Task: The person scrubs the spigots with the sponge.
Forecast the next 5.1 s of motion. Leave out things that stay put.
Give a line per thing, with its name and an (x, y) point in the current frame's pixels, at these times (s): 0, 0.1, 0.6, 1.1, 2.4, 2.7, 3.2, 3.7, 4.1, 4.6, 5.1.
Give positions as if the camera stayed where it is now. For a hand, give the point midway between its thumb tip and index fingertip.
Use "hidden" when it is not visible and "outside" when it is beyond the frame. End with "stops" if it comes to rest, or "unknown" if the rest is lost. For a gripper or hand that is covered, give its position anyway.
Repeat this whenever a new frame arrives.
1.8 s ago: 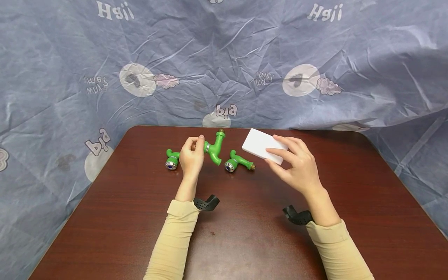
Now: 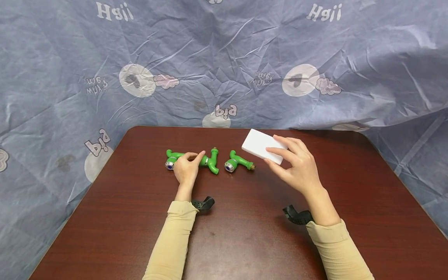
white rectangular sponge: (264, 147) (264, 147) (263, 147) (263, 148) (263, 148) (263, 148) (261, 147) (257, 149) (251, 151) (266, 141) (256, 146)
green spigot with chrome cap: (173, 157) (173, 157) (173, 157) (175, 157) (171, 153) (176, 151) (199, 141) (230, 147) (241, 158) (247, 152) (245, 156)
left hand: (206, 153) (204, 153) (184, 147) (177, 157) (174, 154) (176, 152) (194, 144) (222, 147) (238, 152) stops
right hand: (273, 154) (273, 155) (273, 155) (273, 155) (272, 155) (272, 156) (271, 154) (268, 156) (260, 159) (271, 149) (264, 154)

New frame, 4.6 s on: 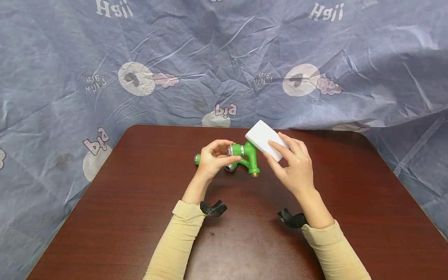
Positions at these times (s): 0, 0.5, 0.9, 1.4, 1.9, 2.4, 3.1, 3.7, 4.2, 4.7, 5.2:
white rectangular sponge: (267, 142) (257, 146) (262, 142) (262, 143) (259, 148) (262, 147) (260, 146) (267, 143) (266, 142) (267, 143) (270, 142)
green spigot with chrome cap: (248, 152) (246, 156) (246, 153) (246, 153) (235, 140) (232, 138) (236, 145) (242, 152) stops
left hand: (241, 152) (241, 151) (241, 151) (241, 150) (230, 143) (226, 140) (232, 144) (240, 149) (243, 151) stops

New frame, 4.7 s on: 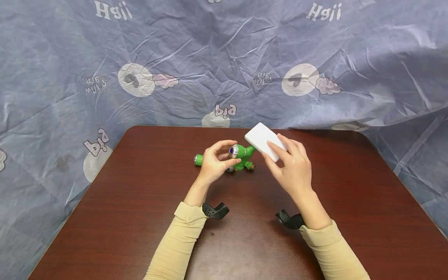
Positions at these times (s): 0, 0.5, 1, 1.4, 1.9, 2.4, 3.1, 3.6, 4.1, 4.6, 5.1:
white rectangular sponge: (266, 142) (269, 142) (269, 141) (256, 147) (256, 148) (258, 147) (259, 146) (256, 149) (261, 143) (258, 145) (257, 147)
green spigot with chrome cap: (243, 153) (243, 153) (242, 153) (240, 157) (239, 156) (236, 152) (238, 151) (231, 147) (232, 146) stops

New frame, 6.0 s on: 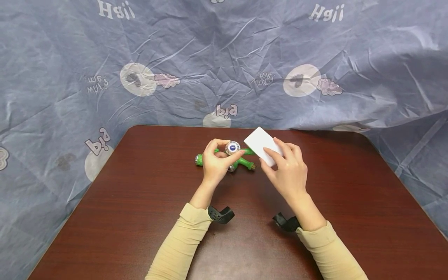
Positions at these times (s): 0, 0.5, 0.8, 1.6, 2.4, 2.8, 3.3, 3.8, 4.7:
white rectangular sponge: (264, 146) (265, 148) (265, 144) (263, 146) (256, 153) (264, 151) (267, 150) (264, 153) (265, 149)
green spigot with chrome cap: (237, 149) (232, 147) (235, 150) (243, 157) (247, 166) (242, 158) (241, 156) (237, 154) (244, 160)
left hand: (242, 148) (236, 143) (238, 144) (249, 155) (248, 158) (248, 157) (246, 154) (244, 154) (245, 157)
right hand: (267, 155) (272, 154) (273, 151) (271, 153) (266, 161) (273, 159) stops

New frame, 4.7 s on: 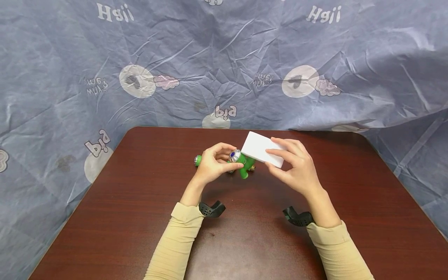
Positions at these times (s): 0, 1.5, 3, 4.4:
white rectangular sponge: (263, 149) (270, 142) (255, 155) (260, 153)
right hand: (273, 157) (277, 151) (265, 163) (271, 160)

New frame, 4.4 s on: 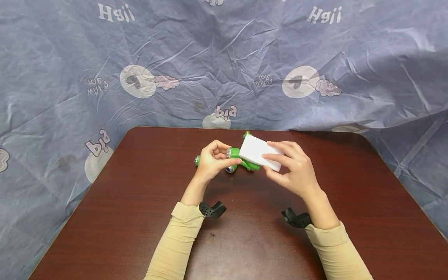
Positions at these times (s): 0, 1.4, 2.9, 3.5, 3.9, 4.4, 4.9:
white rectangular sponge: (260, 153) (263, 150) (267, 145) (264, 150) (267, 148) (259, 154) (259, 155)
green spigot with chrome cap: (241, 155) (242, 154) (245, 152) (242, 151) (239, 149) (231, 146) (230, 147)
left hand: (239, 156) (240, 153) (237, 152) (236, 151) (236, 149) (235, 147) (232, 145)

